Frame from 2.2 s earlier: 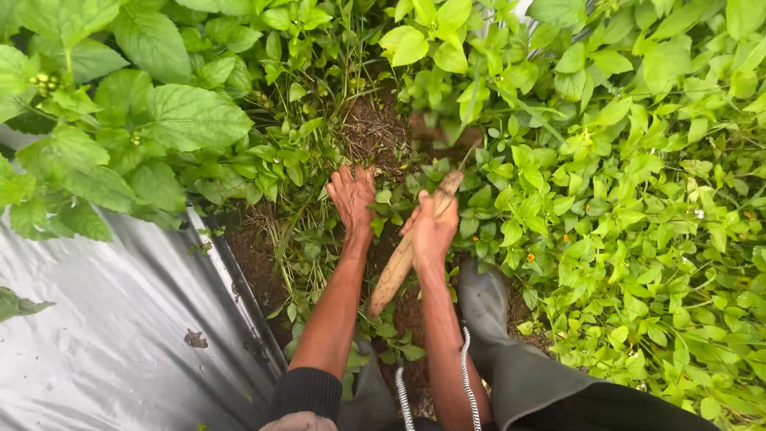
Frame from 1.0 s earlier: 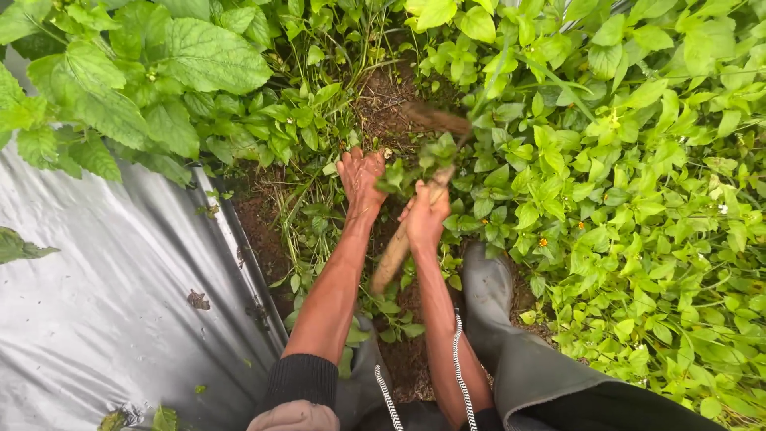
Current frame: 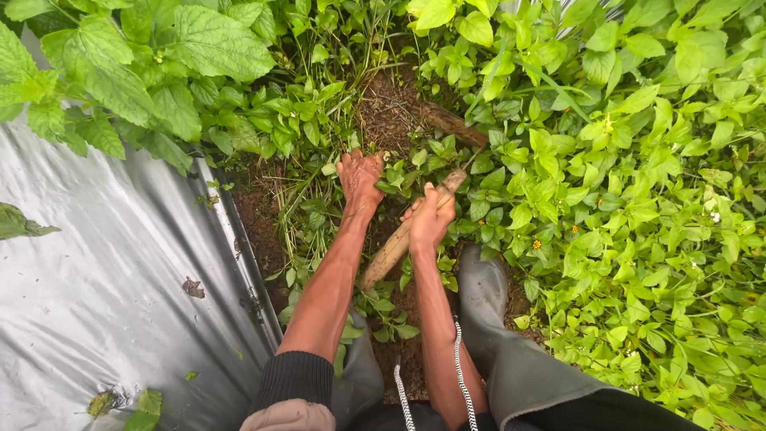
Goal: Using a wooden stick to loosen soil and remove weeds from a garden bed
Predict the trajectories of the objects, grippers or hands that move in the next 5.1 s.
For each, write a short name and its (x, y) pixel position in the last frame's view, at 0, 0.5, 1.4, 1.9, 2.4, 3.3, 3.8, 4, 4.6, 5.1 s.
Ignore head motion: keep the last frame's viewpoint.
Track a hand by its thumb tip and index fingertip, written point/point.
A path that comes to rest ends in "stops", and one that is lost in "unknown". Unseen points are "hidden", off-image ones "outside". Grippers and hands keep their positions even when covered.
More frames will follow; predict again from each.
small hand hoe with wooden handle: (436, 201) (406, 218) (384, 225) (433, 204) (426, 220) (408, 213) (408, 196) (412, 191) (407, 180) (404, 177)
left hand: (380, 155)/(373, 171) (373, 164)/(367, 179) (328, 160)/(318, 166) (373, 167)/(390, 145) (367, 170)/(374, 174) (334, 167)/(340, 171) (365, 161)/(366, 152) (371, 122)/(363, 89) (341, 140)/(337, 134) (347, 146)/(352, 145)
right hand: (426, 186)/(423, 194) (400, 204)/(398, 209) (377, 212)/(376, 220) (425, 187)/(424, 194) (422, 204)/(419, 215) (402, 197)/(397, 203) (405, 177)/(404, 190) (406, 176)/(407, 186) (398, 163)/(399, 174) (397, 157)/(394, 166)

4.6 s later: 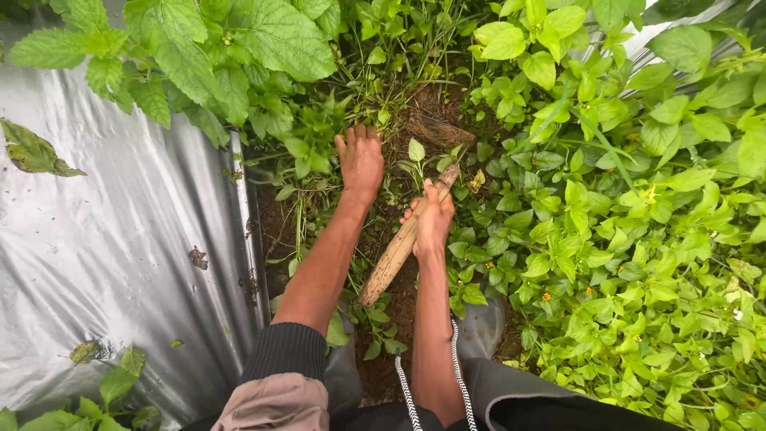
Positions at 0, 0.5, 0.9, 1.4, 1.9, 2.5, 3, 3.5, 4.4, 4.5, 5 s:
small hand hoe with wooden handle: (433, 199) (431, 195) (439, 190) (431, 189) (442, 186) (421, 197) (427, 202) (427, 204) (419, 210) (416, 212) (416, 227)
left hand: (376, 142)/(373, 135) (379, 148)/(384, 148) (378, 145)/(386, 149) (379, 146)/(387, 147) (380, 149)/(389, 152) (385, 162)/(394, 166) (384, 154)/(394, 160) (387, 166)/(397, 171) (364, 184)/(371, 197) (362, 186)/(369, 201) (362, 200)/(370, 214)
right hand: (428, 180)/(426, 191) (428, 174)/(423, 182) (436, 174)/(431, 179) (435, 170)/(432, 174) (434, 170)/(435, 169) (415, 186)/(412, 195) (431, 184)/(424, 197) (435, 183)/(422, 196) (416, 191)/(411, 206) (412, 192)/(408, 207) (410, 210)/(408, 226)

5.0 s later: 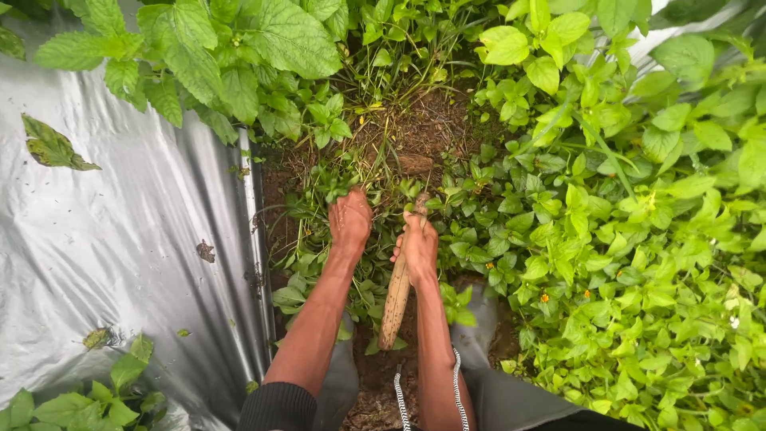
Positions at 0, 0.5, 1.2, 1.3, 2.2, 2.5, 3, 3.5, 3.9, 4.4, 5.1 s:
small hand hoe with wooden handle: (414, 230) (393, 220) (414, 199) (418, 196) (416, 206) (408, 207) (415, 197) (394, 217) (398, 207) (399, 215) (395, 257)
bunch of pulled green weeds: (333, 225) (323, 236) (321, 236) (321, 236) (321, 236) (322, 232) (320, 236) (325, 248) (323, 248) (328, 252) (306, 284)
left hand: (362, 202)/(370, 216) (324, 207)/(333, 208) (366, 160)/(344, 140) (362, 164)/(348, 145) (367, 176)/(368, 173) (366, 191)/(368, 194) (368, 202)/(370, 204) (340, 215)/(333, 213) (355, 232)/(288, 222) (357, 242)/(297, 230) (345, 262)/(318, 237)
right hand: (408, 214)/(406, 229) (390, 204)/(388, 219) (411, 179)/(405, 196) (414, 177)/(408, 194) (412, 192)/(397, 212) (404, 191)/(399, 205) (416, 178)/(406, 193) (391, 199)/(387, 213) (392, 192)/(397, 200) (394, 194)/(394, 201) (391, 237)/(391, 242)

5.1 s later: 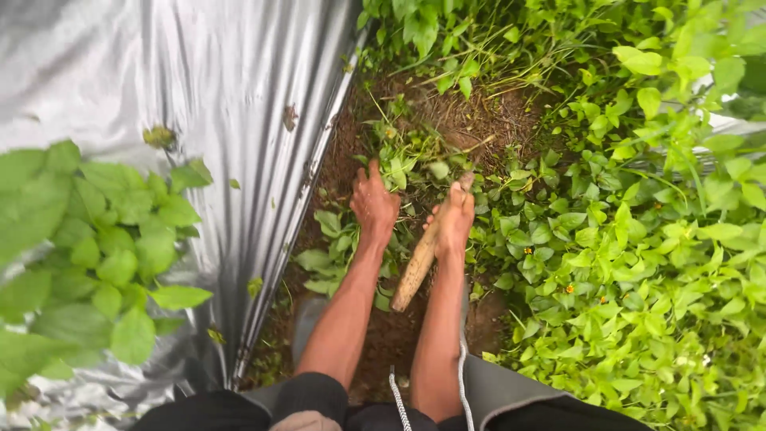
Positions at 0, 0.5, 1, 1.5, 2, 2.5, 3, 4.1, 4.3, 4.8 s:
small hand hoe with wooden handle: (450, 206) (429, 225) (433, 284) (580, 407) outside hidden hidden hidden hidden hidden
bunch of pulled green weeds: (385, 182) (404, 179) (402, 217) (432, 246) (611, 231) outside outside outside outside outside
left hand: (391, 198)/(375, 164) (418, 197)/(388, 165) (414, 227)/(385, 202) (481, 281)/(417, 237) outside/(747, 191) outside outside outside outside outside
right hand: (458, 185)/(450, 193) (436, 205)/(427, 214) (429, 263)/(422, 277) (594, 374)/(539, 379) unknown

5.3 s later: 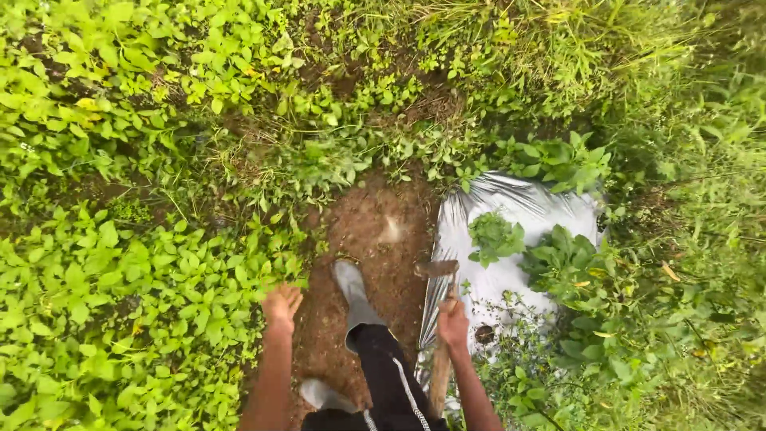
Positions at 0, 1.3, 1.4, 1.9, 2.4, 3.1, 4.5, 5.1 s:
small hand hoe with wooden handle: (450, 314) outside outside outside outside outside outside outside
left hand: (281, 287)/(282, 286) outside outside outside outside outside outside outside
right hand: (432, 302)/(440, 310) outside outside outside outside outside outside outside

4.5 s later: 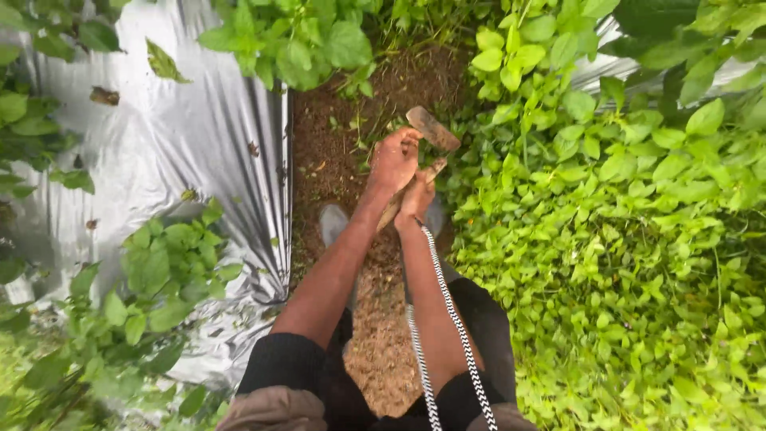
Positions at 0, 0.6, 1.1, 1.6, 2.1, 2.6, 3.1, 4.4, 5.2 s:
small hand hoe with wooden handle: (426, 175) (418, 125) (419, 122) (429, 115) (428, 108) (441, 95) (442, 88) (439, 85) (449, 88)
left hand: (413, 147)/(421, 136) (421, 69)/(435, 46) (405, 56)/(400, 36) (394, 59)/(388, 53) (392, 66)/(394, 63) (412, 64)/(414, 64) (399, 58)/(407, 73) (402, 52)/(407, 50) (399, 51)/(403, 48)
right hand: (413, 166)/(414, 170) (412, 114)/(415, 119) (413, 113)/(417, 116) (423, 109)/(426, 112) (422, 104)/(426, 104) (438, 82)/(441, 87) (436, 80)/(435, 83) (434, 78)/(437, 78) (442, 78)/(449, 74)

